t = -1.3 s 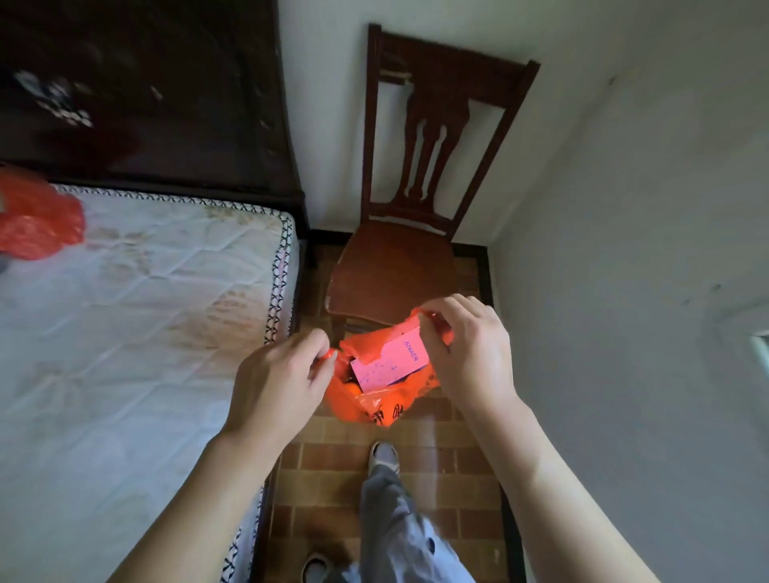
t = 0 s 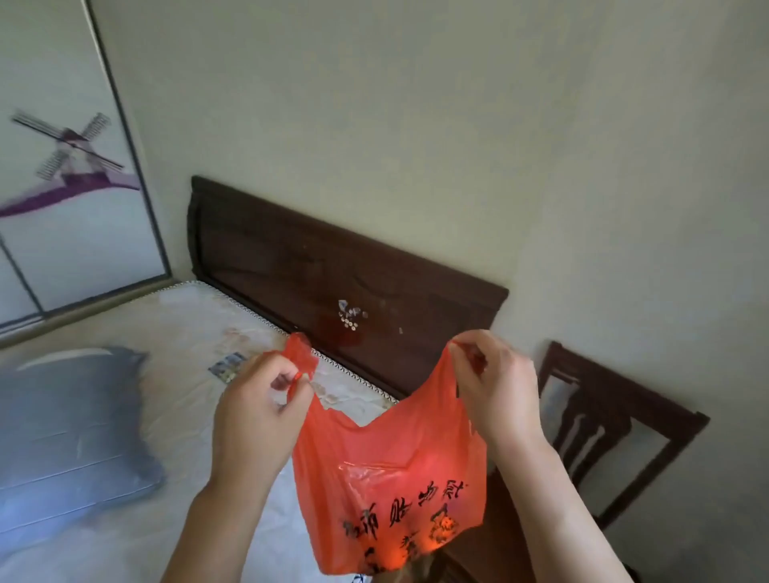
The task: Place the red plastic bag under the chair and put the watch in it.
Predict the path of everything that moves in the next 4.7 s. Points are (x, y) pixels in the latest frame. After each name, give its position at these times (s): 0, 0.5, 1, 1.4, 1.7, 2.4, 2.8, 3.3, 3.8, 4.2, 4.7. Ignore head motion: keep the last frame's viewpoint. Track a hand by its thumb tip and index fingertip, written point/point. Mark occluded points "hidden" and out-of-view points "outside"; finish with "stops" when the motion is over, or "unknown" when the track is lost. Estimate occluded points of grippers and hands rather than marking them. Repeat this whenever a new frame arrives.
red plastic bag with black lettering: (390, 481) (318, 424) outside hidden hidden hidden hidden hidden hidden hidden hidden
left hand: (301, 383)/(295, 390) (235, 424)/(238, 429) outside unknown
right hand: (457, 349)/(452, 348) (351, 331)/(350, 338) (176, 433)/(178, 447) outside unknown

